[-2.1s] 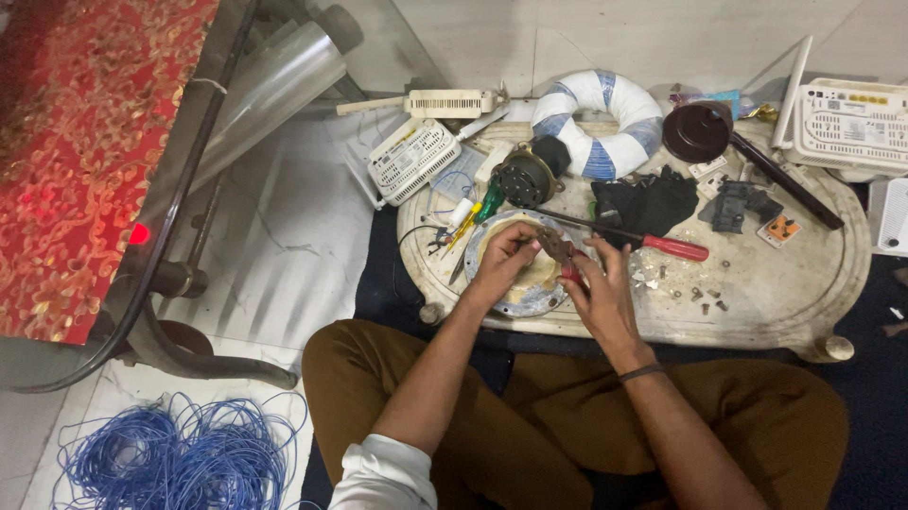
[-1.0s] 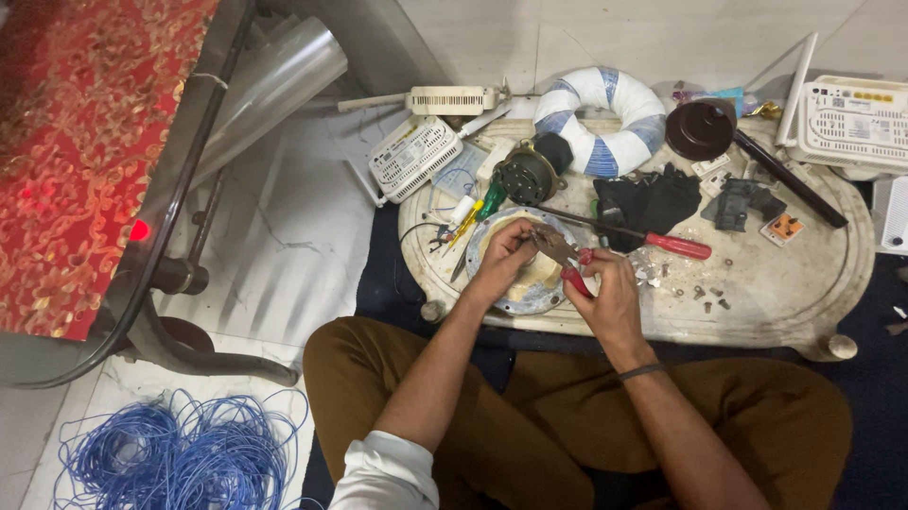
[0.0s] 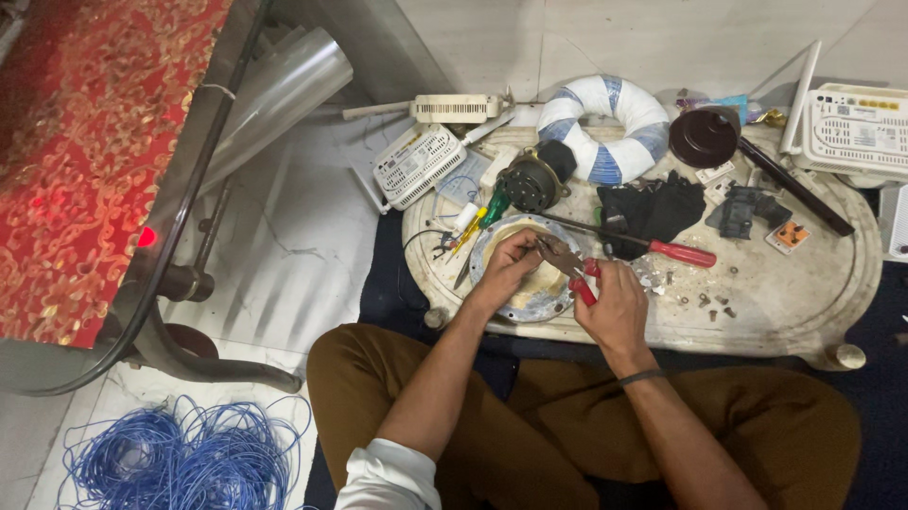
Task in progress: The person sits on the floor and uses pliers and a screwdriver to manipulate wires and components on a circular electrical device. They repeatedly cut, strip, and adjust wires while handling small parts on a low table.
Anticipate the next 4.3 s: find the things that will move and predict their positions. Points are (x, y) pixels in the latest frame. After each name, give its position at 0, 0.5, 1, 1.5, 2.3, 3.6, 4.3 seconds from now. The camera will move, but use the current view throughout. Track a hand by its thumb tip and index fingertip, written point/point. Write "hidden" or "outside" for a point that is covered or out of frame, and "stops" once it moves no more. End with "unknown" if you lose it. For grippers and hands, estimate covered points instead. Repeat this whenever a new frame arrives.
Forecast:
red-handled pliers: (575, 271) (576, 270) (579, 266) (582, 261) (585, 258) (579, 267) (624, 255)
right hand: (582, 283)/(594, 265) (580, 280)/(595, 268) (585, 281)/(598, 256) (599, 277)/(605, 235) (600, 265)/(619, 226) (579, 281)/(598, 255) (611, 274)/(602, 255)

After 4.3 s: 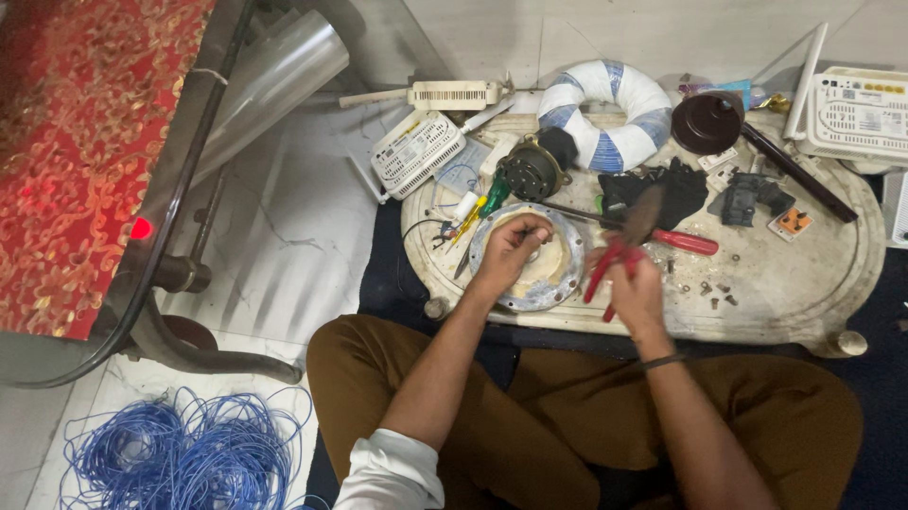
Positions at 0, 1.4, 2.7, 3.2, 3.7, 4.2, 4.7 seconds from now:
red-handled pliers: (626, 246) (613, 245) (586, 244) (587, 244) (587, 242) (581, 246) (569, 244)
right hand: (613, 266)/(604, 247) (608, 259)/(612, 245) (591, 266)/(598, 238) (593, 265)/(597, 241) (596, 262)/(592, 246) (592, 263)/(588, 251) (587, 270)/(586, 238)

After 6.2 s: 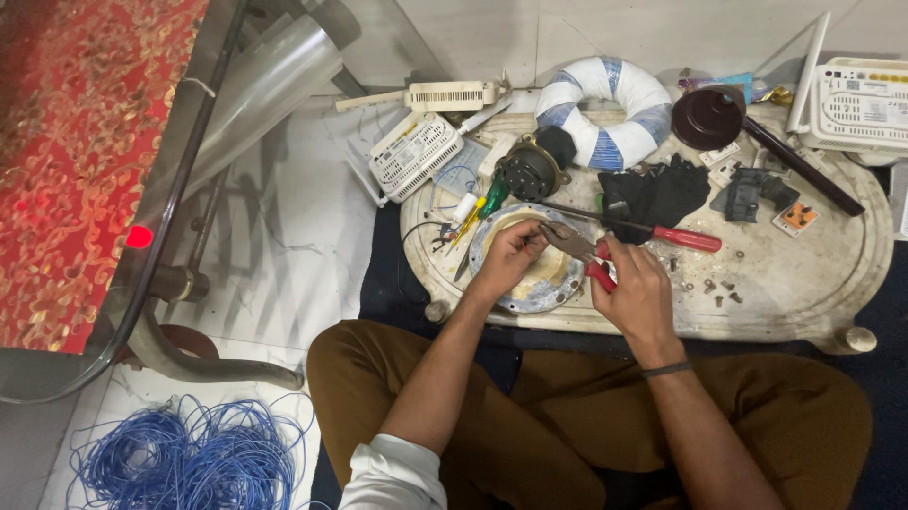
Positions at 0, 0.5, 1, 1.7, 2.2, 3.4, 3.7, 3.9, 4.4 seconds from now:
right hand: (598, 270)/(609, 237) (595, 268)/(604, 242) (594, 262)/(618, 252) (596, 264)/(602, 252) (597, 270)/(598, 254) (597, 268)/(604, 250) (597, 267)/(606, 246) (594, 266)/(614, 257) (594, 268)/(604, 263)

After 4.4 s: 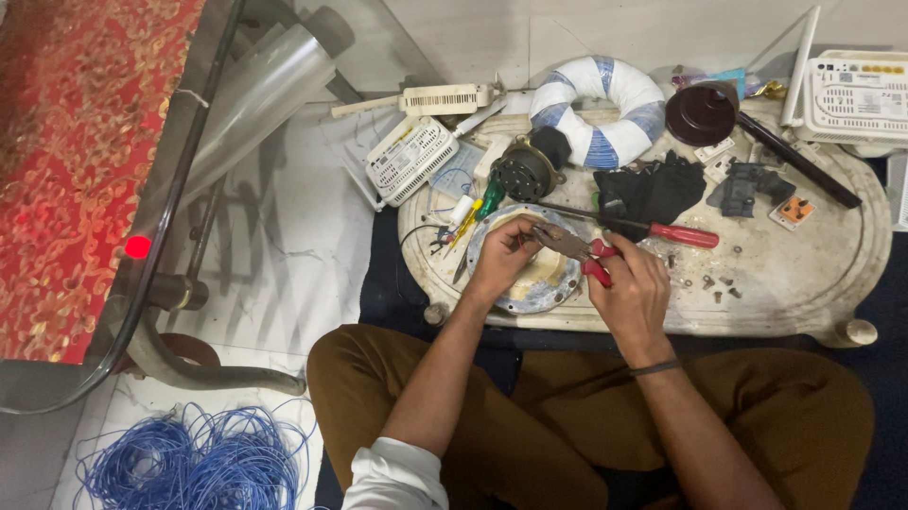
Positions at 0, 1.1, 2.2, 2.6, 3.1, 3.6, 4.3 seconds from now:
red-handled pliers: (585, 251) (581, 252) (582, 252) (581, 252) (582, 252) (580, 252) (618, 243)
right hand: (593, 264)/(603, 259) (588, 267)/(595, 260) (585, 268)/(592, 254) (587, 269)/(609, 255) (596, 264)/(603, 247) (585, 265)/(592, 231) (605, 247)/(608, 265)

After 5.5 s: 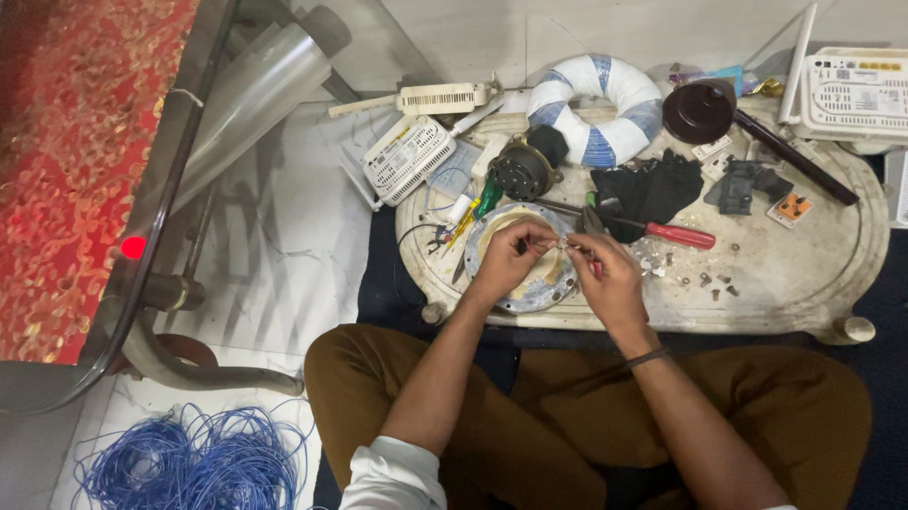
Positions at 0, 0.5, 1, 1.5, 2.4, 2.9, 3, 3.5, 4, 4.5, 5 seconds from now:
right hand: (569, 251)/(573, 235) (556, 249)/(561, 245) (563, 246)/(564, 237) (563, 244)/(561, 233) (563, 252)/(563, 244) (572, 252)/(564, 254) (571, 251)/(569, 253) (576, 236)/(567, 241) (568, 242)/(567, 237) stops

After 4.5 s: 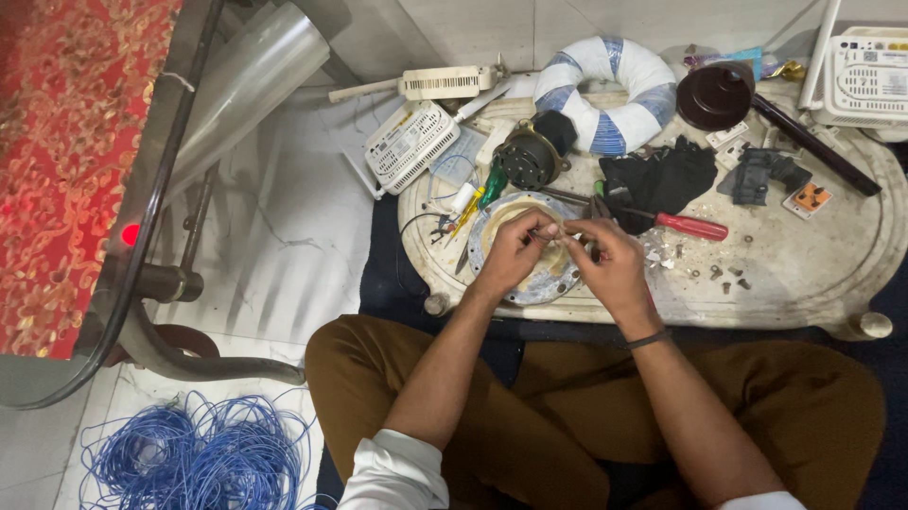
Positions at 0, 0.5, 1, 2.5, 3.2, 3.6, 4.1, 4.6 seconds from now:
red-handled pliers: (602, 215) (602, 215) (602, 215) (602, 215) (602, 215) (602, 215) (609, 244) (611, 237)
right hand: (566, 242)/(569, 224) (565, 241)/(568, 229) (566, 242)/(569, 233) (570, 250)/(573, 228) (565, 241)/(568, 234) (568, 241)/(569, 233) (594, 258)/(613, 262) (602, 253)/(611, 260)

